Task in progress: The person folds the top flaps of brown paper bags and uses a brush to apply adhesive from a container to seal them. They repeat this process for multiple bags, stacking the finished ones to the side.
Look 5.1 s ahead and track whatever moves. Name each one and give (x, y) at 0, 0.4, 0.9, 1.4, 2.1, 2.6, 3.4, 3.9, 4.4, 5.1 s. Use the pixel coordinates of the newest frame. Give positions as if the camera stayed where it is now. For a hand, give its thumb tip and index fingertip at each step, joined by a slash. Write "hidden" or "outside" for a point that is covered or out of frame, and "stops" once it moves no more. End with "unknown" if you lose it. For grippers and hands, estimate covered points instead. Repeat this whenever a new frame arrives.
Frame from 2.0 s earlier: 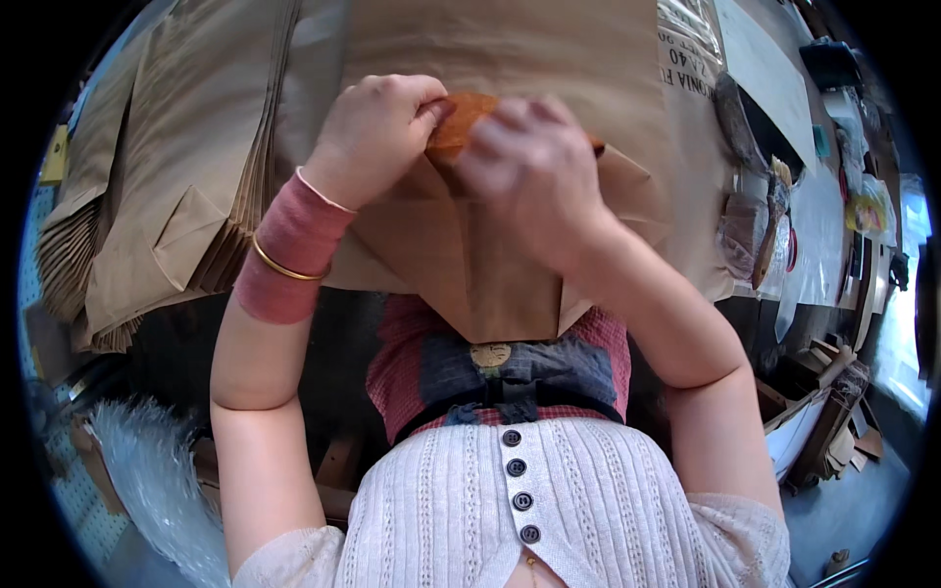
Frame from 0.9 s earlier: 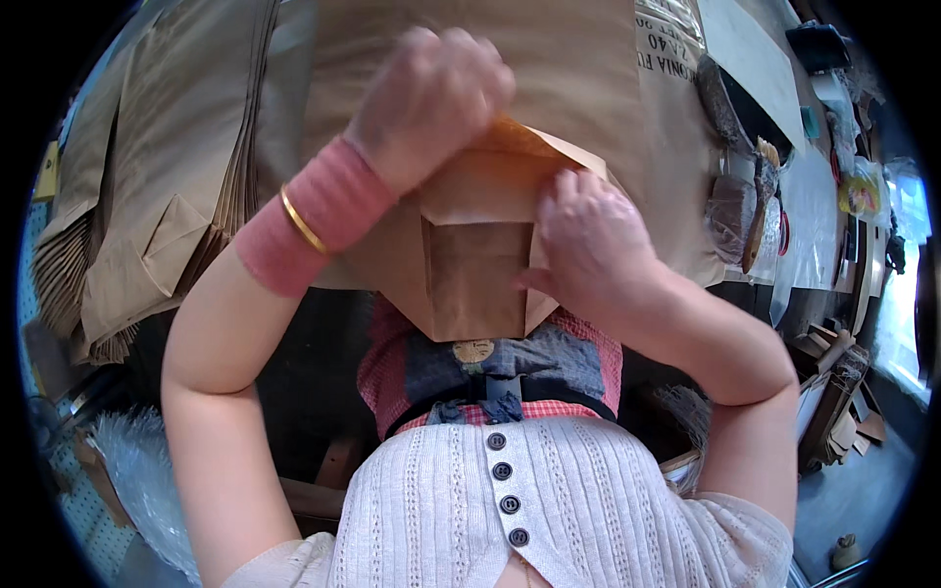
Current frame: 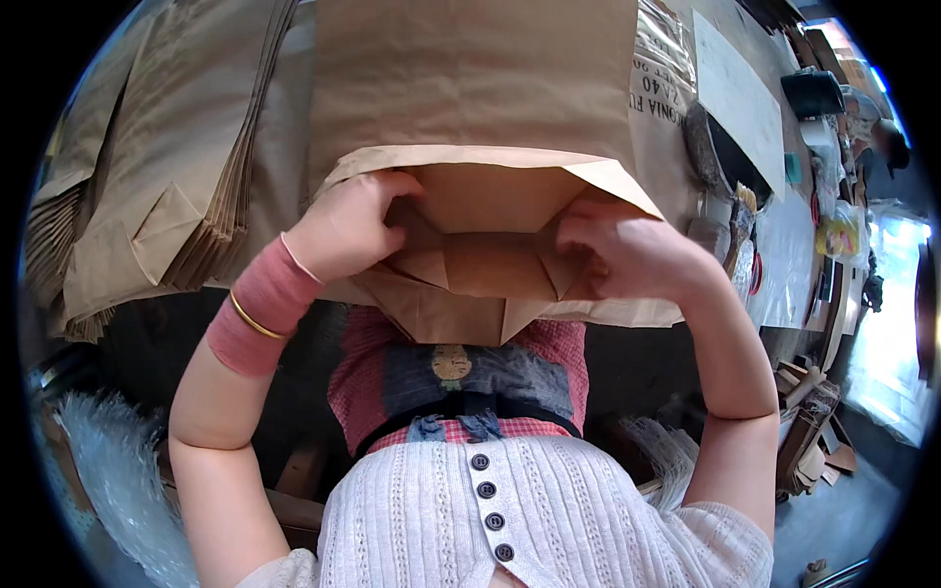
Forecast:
brown paper bag: (470, 118) (480, 95) (504, 70) (504, 65) (478, 101) (477, 109) (472, 115) (476, 110) (478, 104) (472, 129)
wooden-handled glue brush: (740, 235) (740, 235) (769, 236) (775, 206) (591, 217) (623, 177) (583, 190) (510, 190) (636, 224) (555, 124)
left hand: (388, 235)/(419, 185) (409, 214)/(404, 178) (384, 255)/(405, 184) (373, 275)/(382, 206) (424, 279)/(411, 126) (429, 276)/(425, 145) (401, 240)/(396, 216) (414, 164)/(396, 158) (419, 158)/(409, 156) (412, 174)/(403, 120)
right hand: (589, 273)/(572, 240) (565, 197)/(561, 186) (757, 238)/(760, 225) (772, 208)/(769, 202) (611, 199)/(603, 199) (584, 172)/(583, 179) (579, 188)/(570, 174) (487, 183)/(487, 189) (631, 202)/(621, 196) (600, 140)/(567, 116)

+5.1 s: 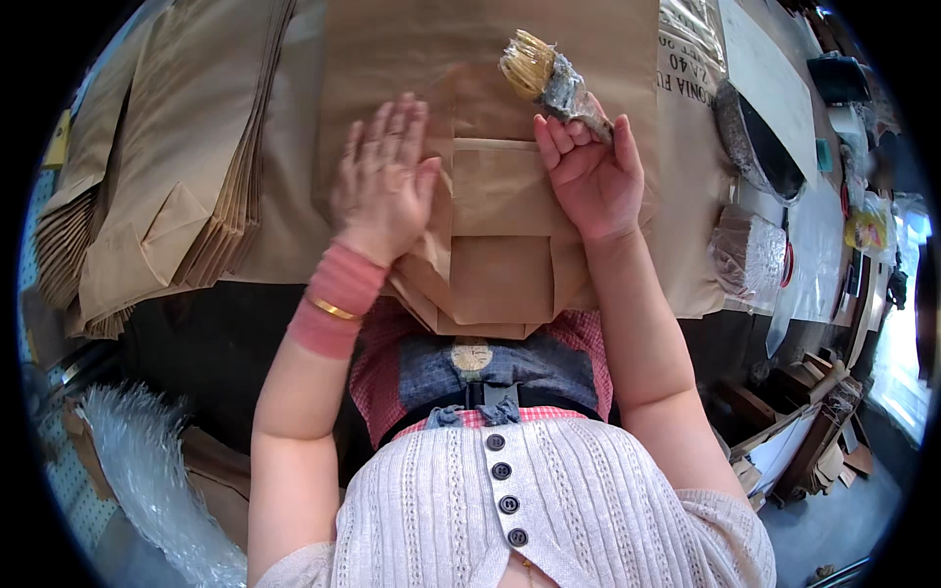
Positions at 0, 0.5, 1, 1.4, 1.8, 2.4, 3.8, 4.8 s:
brown paper bag: (488, 110) (495, 101) (502, 121) (491, 98) (497, 119) (499, 108) (508, 49) (492, 106)
wooden-handled glue brush: (576, 103) (561, 238) (567, 354) (463, 301) (520, 365) (584, 365) (768, 238) (767, 233)
left hand: (427, 160)/(414, 104) (445, 221)/(446, 144) (447, 201)/(445, 135) (436, 170)/(444, 137) (437, 166)/(447, 135) (432, 175)/(442, 143) (416, 182)/(408, 160) (395, 243)/(435, 206)
right hand: (625, 120)/(588, 95) (592, 223)/(570, 214) (563, 360)/(554, 341) (480, 321)/(453, 296) (530, 374)/(506, 351) (573, 367)/(568, 347) (769, 253)/(767, 225) (609, 262)/(582, 215)

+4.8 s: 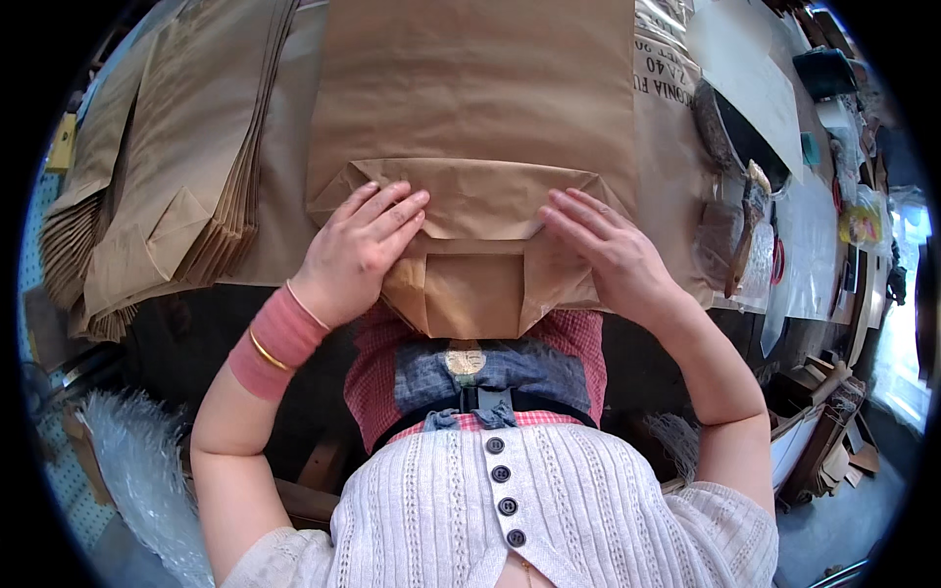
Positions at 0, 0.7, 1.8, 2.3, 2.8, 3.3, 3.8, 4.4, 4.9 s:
brown paper bag: (473, 118) (475, 115) (480, 89) (312, 18) (191, 126) (200, 112) stops
brown paper bag: hidden (471, 293) (471, 293) (471, 293) (471, 293) (482, 93) (478, 103) (479, 97) (475, 109)
left hand: (383, 249)/(421, 212) (401, 202)/(384, 202) (437, 247)/(410, 157) (250, 145)/(244, 123) (137, 286)/(139, 241) (402, 154)/(396, 118) (413, 232)/(436, 165) (404, 155)/(397, 108) (404, 158)/(400, 120)
right hand: (591, 263)/(560, 217) (560, 213)/(572, 212) (539, 227)/(572, 160) (549, 168)/(541, 141) (541, 190)/(534, 169) (554, 173)/(565, 139) (513, 231)/(505, 173) (566, 167)/(566, 149) (546, 186)/(548, 169)

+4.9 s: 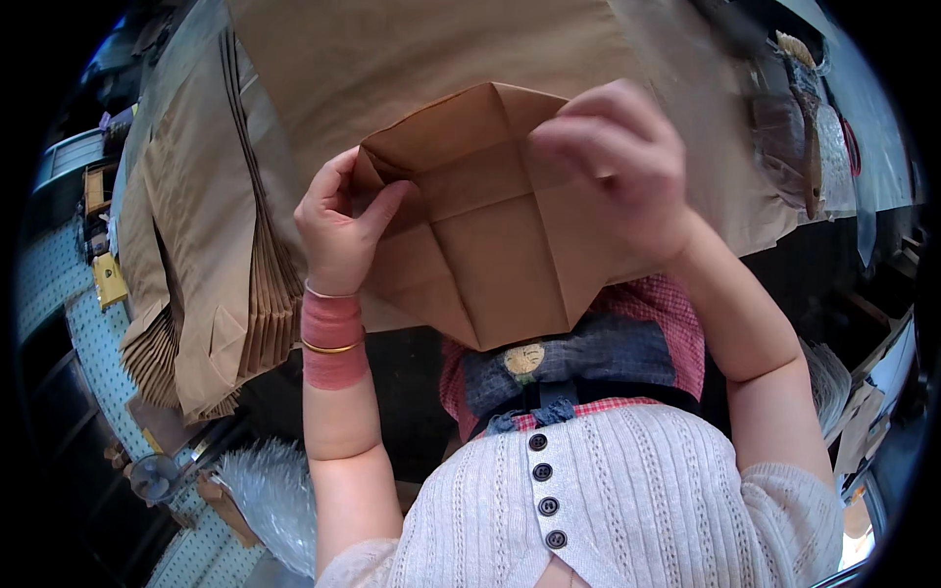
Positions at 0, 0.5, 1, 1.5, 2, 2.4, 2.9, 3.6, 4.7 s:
brown paper bag: (448, 96) (450, 102) (446, 109) (458, 118) (469, 107) (477, 93) (451, 81) (444, 43) (437, 55)
left hand: (395, 185)/(372, 150) (379, 140)/(401, 116) (390, 141)/(402, 136) (389, 133)/(382, 125) (477, 184)/(469, 182) (481, 252)/(479, 231) (417, 252)/(426, 201) (435, 263)/(435, 222) (452, 285)/(383, 156)
right hand: (543, 157)/(535, 137) (411, 234)/(429, 231) (418, 214)/(420, 201) (478, 273)/(473, 250) (557, 271)/(556, 216) (637, 202)/(592, 152) (620, 234)/(601, 214) (822, 164)/(806, 127) unknown

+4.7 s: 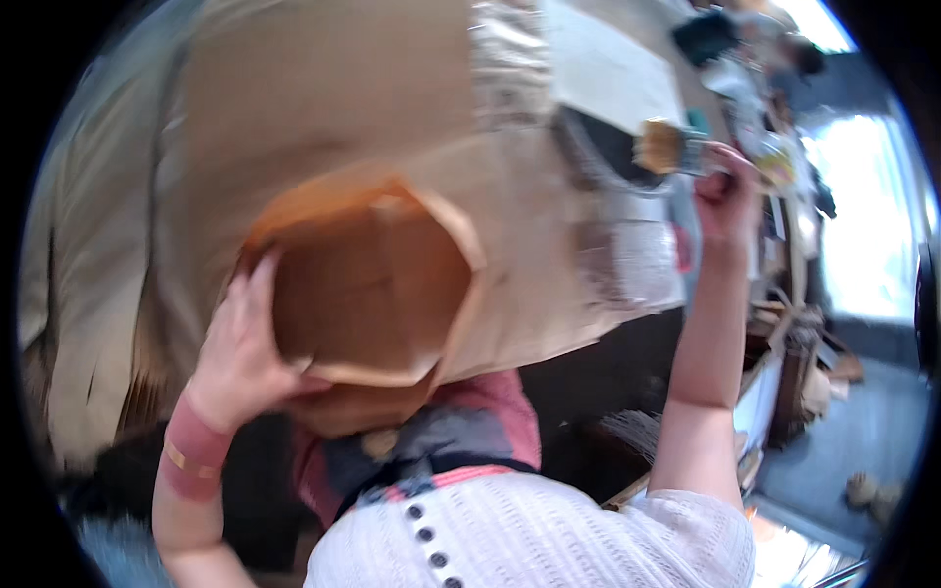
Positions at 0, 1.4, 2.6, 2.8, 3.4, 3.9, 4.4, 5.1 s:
brown paper bag: (335, 162) (324, 212) (330, 208) (329, 204) (326, 221) (340, 205) (343, 217) (343, 234)
wooden-handled glue brush: (694, 156) (343, 326) (477, 302) (478, 187) (394, 217) (441, 375) (424, 429) (436, 388)
left hand: (308, 376)/(273, 251) (299, 366)/(282, 339) (295, 261)/(296, 261) (303, 271)/(306, 273) (309, 329)/(294, 264) (305, 296)/(298, 235) (305, 289)/(299, 232) (296, 263)/(305, 230)
right hand: (718, 161)/(704, 156) (362, 324)/(341, 303) (471, 284)/(465, 269) (513, 197)/(489, 174) (450, 212)/(408, 200) (438, 369)/(429, 352) (421, 430)/(409, 419) (411, 374)/(416, 379)

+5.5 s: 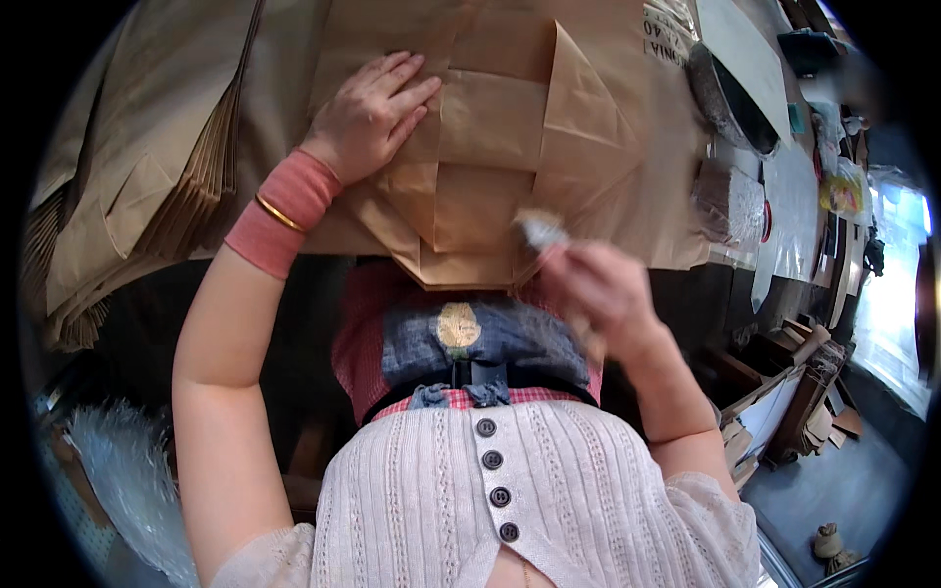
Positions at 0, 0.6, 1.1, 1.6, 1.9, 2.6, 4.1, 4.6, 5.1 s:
brown paper bag: (485, 81) (491, 37) (486, 24) (506, 10) (497, 25) (490, 53) (487, 43) outside hidden
wooden-handled glue brush: (563, 279) (599, 34) (474, 13) (760, 185) (752, 186) stops
left hand: (414, 106)/(436, 75) (414, 118)/(433, 87) (412, 123)/(409, 91) (401, 120)/(404, 93) (393, 65)/(406, 25) (373, 184)/(419, 146) (449, 185)/(461, 100) (495, 140)/(498, 108) (66, 229)/(68, 181)
right hand: (560, 282)/(558, 262) (580, 27)/(582, 32) (461, 10)/(479, 19) (751, 195)/(757, 167) (615, 131)/(616, 105) (584, 214)/(544, 159) (460, 188)/(480, 107) (602, 150)/(617, 108) (539, 123)/(528, 107)

